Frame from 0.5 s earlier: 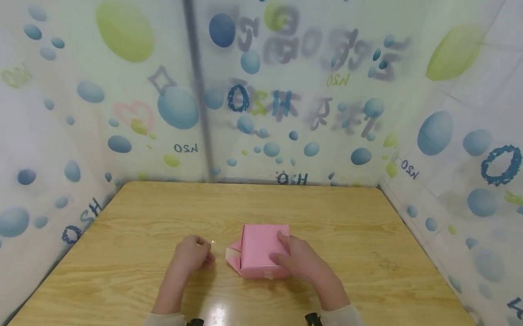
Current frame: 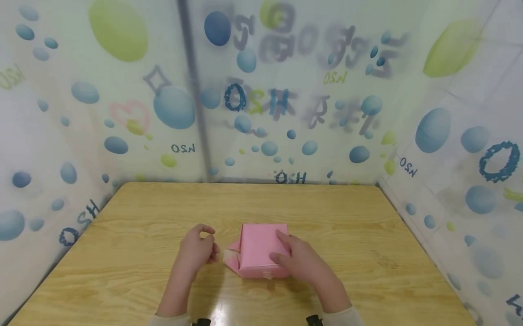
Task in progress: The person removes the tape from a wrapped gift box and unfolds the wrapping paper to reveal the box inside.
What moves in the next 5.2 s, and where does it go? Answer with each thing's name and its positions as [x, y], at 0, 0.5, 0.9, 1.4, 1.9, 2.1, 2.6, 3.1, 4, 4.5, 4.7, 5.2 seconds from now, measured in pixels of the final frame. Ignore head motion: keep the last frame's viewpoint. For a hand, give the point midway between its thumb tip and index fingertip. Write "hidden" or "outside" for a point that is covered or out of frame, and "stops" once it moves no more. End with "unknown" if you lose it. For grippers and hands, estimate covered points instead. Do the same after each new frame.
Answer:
pink wrapping paper: [261, 250] [265, 250] [264, 251] [265, 246] [266, 246] [266, 244] [267, 216] [266, 209] stops
left hand: [209, 235] [245, 243] [244, 244] [245, 239] [245, 239] [246, 235] [241, 212] [234, 197] [237, 212] [237, 212] [238, 208] [243, 198]
right hand: [269, 242] [269, 246] [270, 246] [271, 240] [271, 240] [272, 237] [283, 206] [289, 189] [281, 206] [280, 205] [279, 201] [287, 197]

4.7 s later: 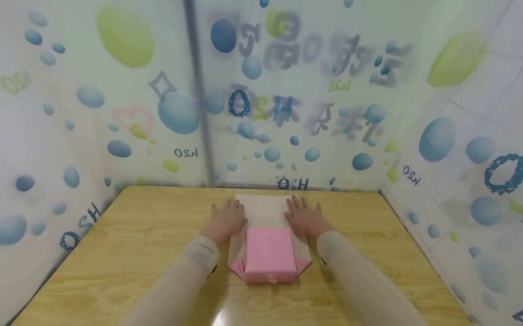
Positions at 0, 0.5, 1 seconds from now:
left hand: [240, 213] [246, 204] [246, 223]
right hand: [282, 207] [290, 203] [282, 227]

